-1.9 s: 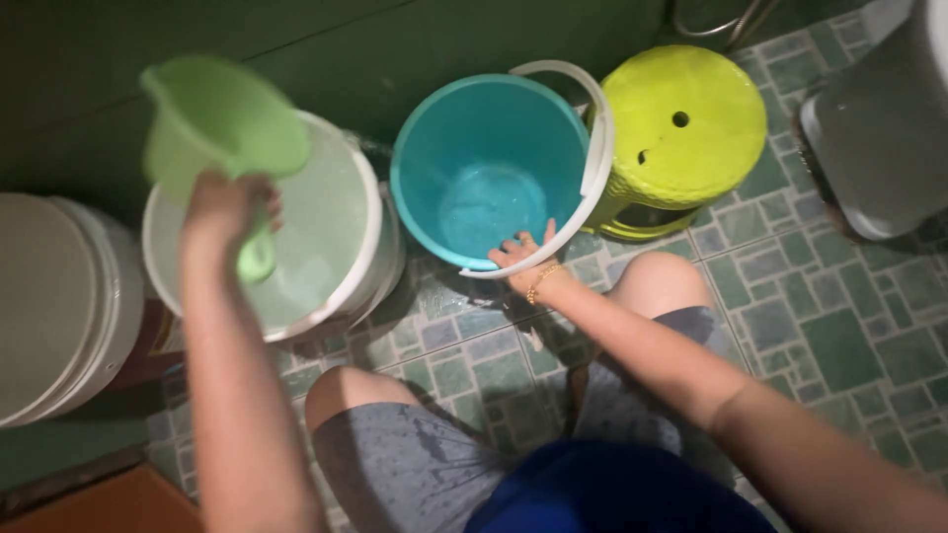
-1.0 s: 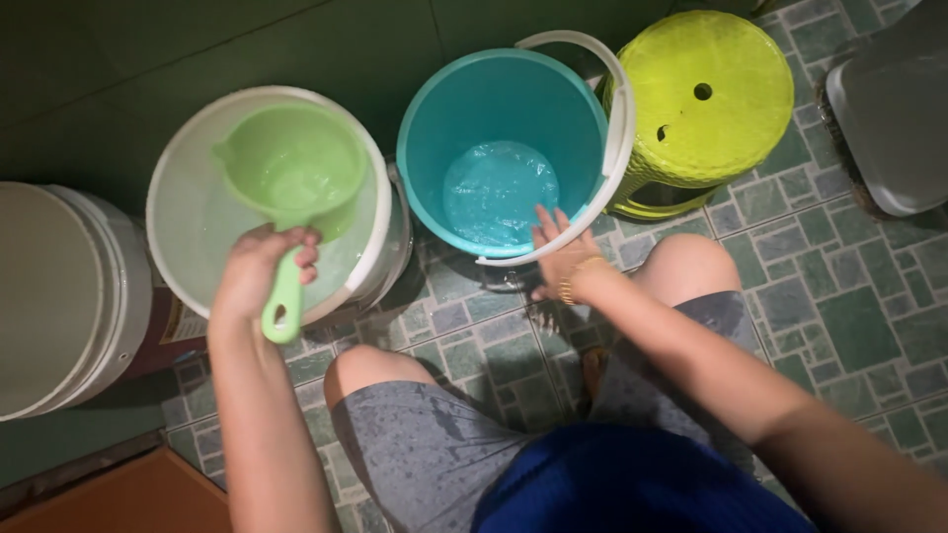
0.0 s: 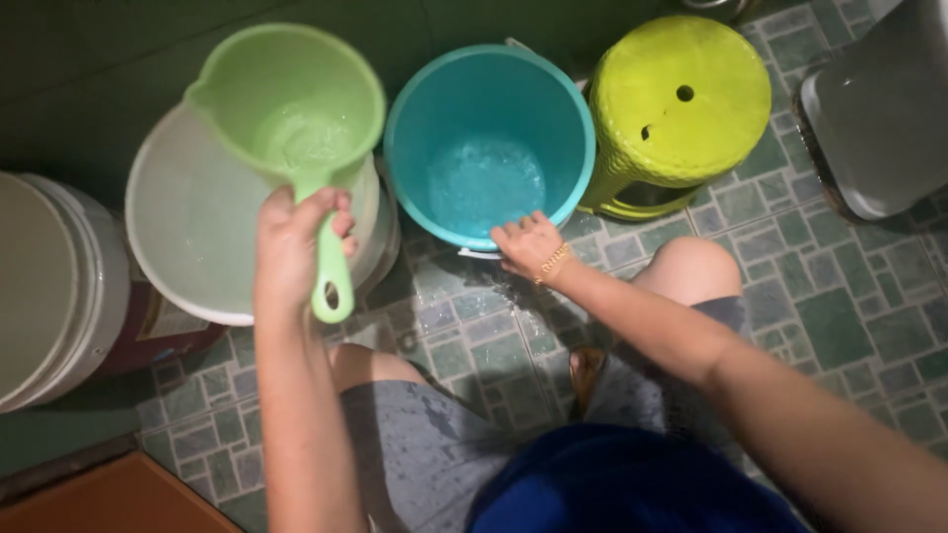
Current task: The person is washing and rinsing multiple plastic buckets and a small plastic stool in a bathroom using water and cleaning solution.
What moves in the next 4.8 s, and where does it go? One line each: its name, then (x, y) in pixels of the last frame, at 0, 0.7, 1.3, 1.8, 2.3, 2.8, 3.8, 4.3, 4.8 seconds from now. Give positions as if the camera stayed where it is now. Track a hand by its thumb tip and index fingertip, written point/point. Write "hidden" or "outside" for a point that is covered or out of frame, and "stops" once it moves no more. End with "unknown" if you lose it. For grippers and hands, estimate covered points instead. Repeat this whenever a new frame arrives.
light green plastic water dipper: (290, 116) (194, 130) (206, 121) (209, 127) (222, 147) (258, 140) (283, 85) (361, 54) (268, 66)
teal plastic bucket with white handle: (489, 148) (501, 204) (502, 190) (503, 188) (475, 114) (477, 116) (500, 108) stops
left hand: (334, 194)/(334, 190) (228, 222)/(241, 204) (215, 219)/(233, 208) (204, 222)/(230, 223) (227, 232)/(244, 224) (270, 228)/(283, 220) (297, 171)/(310, 172) (387, 140)/(405, 152) (364, 185)/(337, 174)
right hand: (509, 268)/(502, 234) (535, 120)/(559, 101) (610, 99)/(606, 106) (604, 125)/(608, 99) (521, 204)/(512, 185) (514, 214)/(505, 204) (654, 119)/(698, 72) (639, 88)/(685, 53) (330, 139)/(325, 154)

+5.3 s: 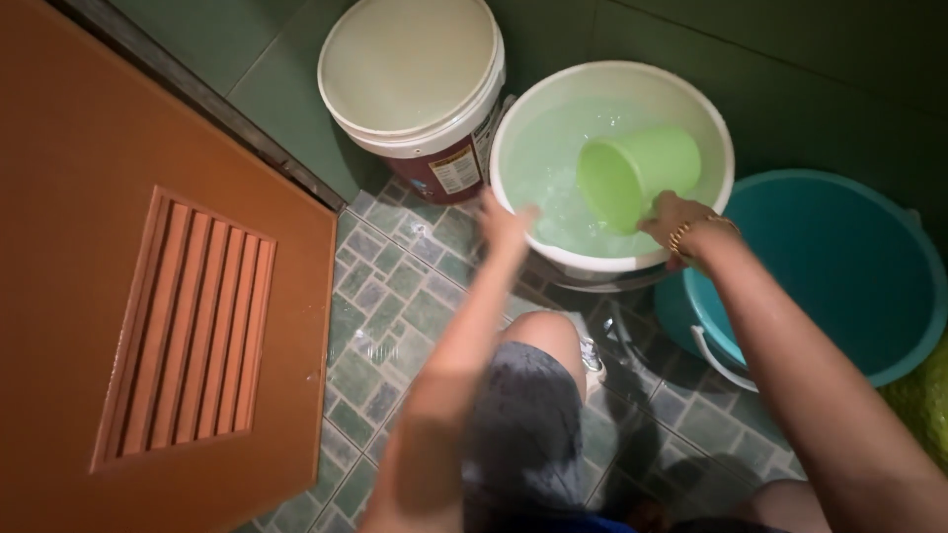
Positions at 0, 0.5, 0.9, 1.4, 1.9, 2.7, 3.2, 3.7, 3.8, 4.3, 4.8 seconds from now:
light green plastic water dipper: (638, 178) (620, 165) (591, 177) (619, 155) (852, 286) outside outside hidden hidden outside hidden
left hand: (528, 207)/(476, 186) (497, 182)/(473, 144) (489, 166)/(477, 125) (505, 243)/(508, 246) (419, 289)/(426, 306) (533, 394)/(511, 385) outside/(736, 488) outside/(935, 468) outside outside outside
right hand: (639, 226)/(660, 216) (636, 228)/(650, 214) (621, 211)/(628, 216) (674, 268)/(672, 239) (830, 511)/(785, 456) outside outside outside outside outside outside

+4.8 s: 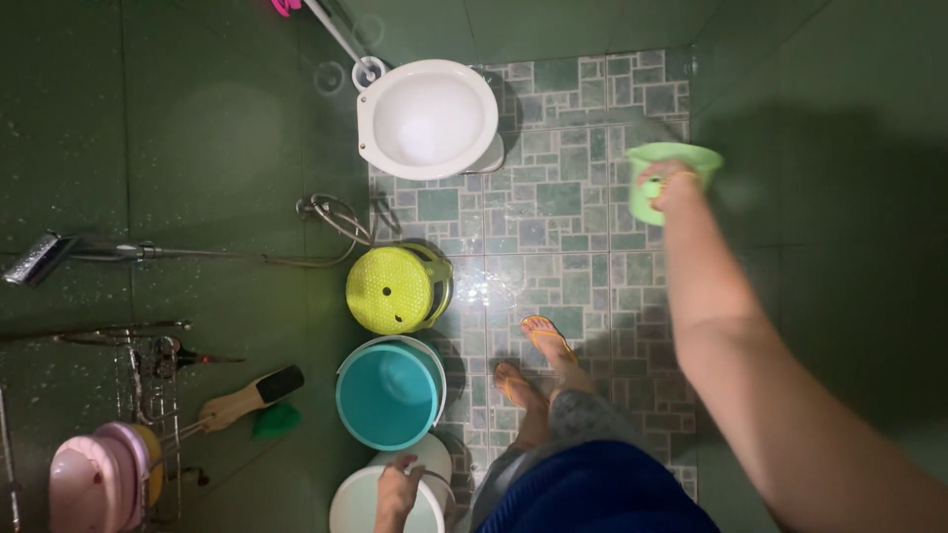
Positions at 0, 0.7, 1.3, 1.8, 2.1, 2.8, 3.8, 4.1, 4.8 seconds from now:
light green plastic water dipper: (671, 176) (699, 309) (664, 262) (601, 288) (498, 362) outside outside stops
left hand: (423, 467)/(413, 457) (440, 422)/(432, 412) (420, 476)/(412, 471) outside outside outside outside outside outside
right hand: (643, 169)/(641, 173) (682, 320)/(677, 326) (668, 319)/(671, 308) (632, 338)/(625, 312) (543, 402)/(542, 393) outside outside outside (471, 511)/(414, 492)

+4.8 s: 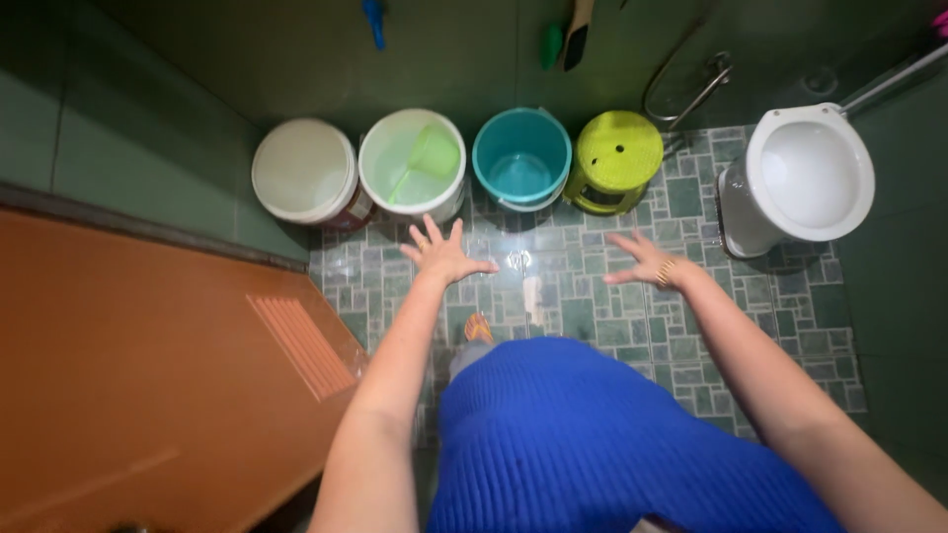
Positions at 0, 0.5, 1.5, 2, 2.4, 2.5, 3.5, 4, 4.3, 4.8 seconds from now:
orange door with metal knob: (156, 378) (156, 378) (156, 378) (40, 513) (46, 465) (48, 451) hidden hidden hidden outside
left hand: (492, 275)/(457, 221) (467, 379)/(465, 386) (163, 375)/outside outside unknown
right hand: (610, 289)/(605, 238) (647, 435)/(640, 406) (522, 259)/(543, 184) (507, 265)/(517, 198) (545, 259)/(563, 196) (559, 257)/(581, 195) (649, 241)/(689, 182) (638, 218)/(682, 154) (681, 205)/(754, 129) (656, 195)/(710, 114)

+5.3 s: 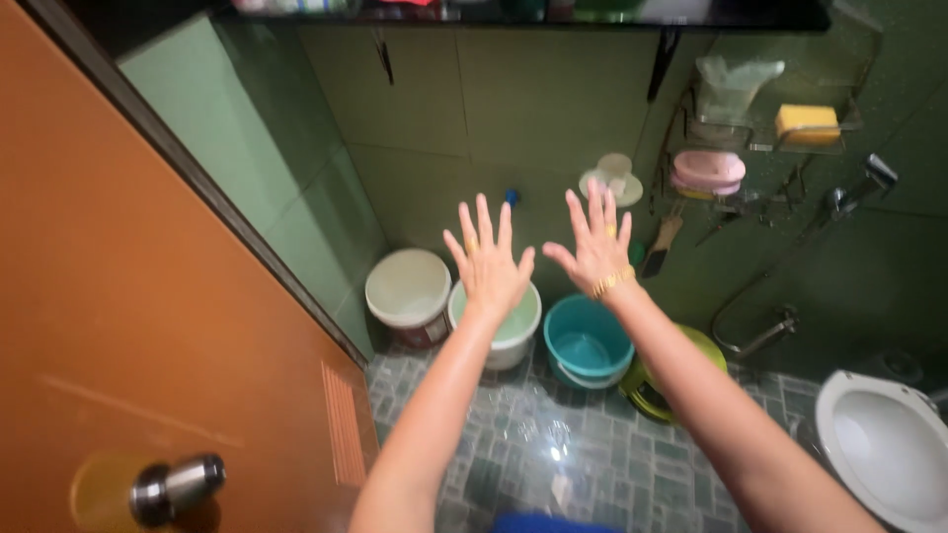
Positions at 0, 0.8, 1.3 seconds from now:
left hand: (533, 255)/(503, 207) (625, 255)/(600, 196) (632, 270)/(640, 207)
right hand: (546, 253)/(573, 196) (661, 259)/(710, 206) (682, 272)/(752, 242)

